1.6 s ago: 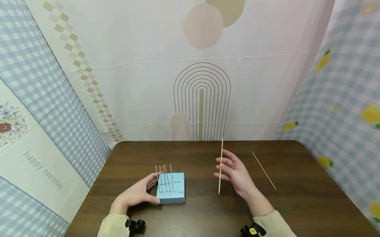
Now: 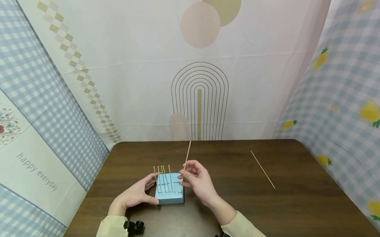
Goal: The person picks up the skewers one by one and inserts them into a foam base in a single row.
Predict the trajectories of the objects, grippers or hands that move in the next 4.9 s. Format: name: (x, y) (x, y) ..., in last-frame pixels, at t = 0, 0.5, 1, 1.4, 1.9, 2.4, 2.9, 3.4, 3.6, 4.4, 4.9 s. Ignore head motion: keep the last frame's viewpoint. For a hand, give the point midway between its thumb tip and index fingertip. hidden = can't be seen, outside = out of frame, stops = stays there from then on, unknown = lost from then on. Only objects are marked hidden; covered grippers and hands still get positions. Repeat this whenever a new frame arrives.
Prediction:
thin wooden skewer: (185, 165) (180, 169) (179, 171) (178, 171) (177, 172) (176, 176) (176, 176) stops
right hand: (183, 169) (178, 172) (177, 174) (177, 174) (175, 176) (175, 181) (175, 182) (175, 184) (175, 184) stops

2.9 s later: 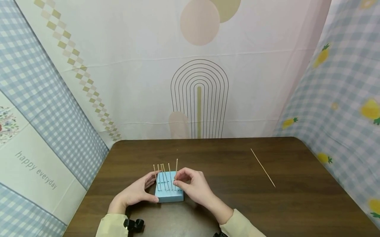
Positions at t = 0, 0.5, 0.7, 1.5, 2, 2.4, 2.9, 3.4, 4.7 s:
right hand: (175, 181) (175, 182) (175, 182) (175, 184) (175, 185) (175, 185) (190, 173) (234, 163) (268, 171)

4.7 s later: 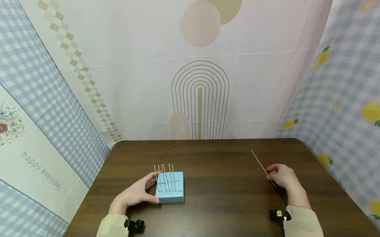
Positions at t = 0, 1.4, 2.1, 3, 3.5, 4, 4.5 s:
thin wooden skewer: (264, 169) (264, 170) (250, 157) (216, 161) (213, 160) (205, 160) (182, 161)
right hand: (269, 173) (267, 173) (251, 161) (219, 169) (216, 170) (208, 172) (183, 178)

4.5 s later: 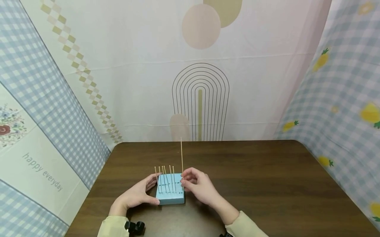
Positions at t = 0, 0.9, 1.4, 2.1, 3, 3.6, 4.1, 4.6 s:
thin wooden skewer: (182, 163) (182, 166) (180, 169) (179, 175) stops
right hand: (183, 179) (182, 182) (180, 185) (181, 189) stops

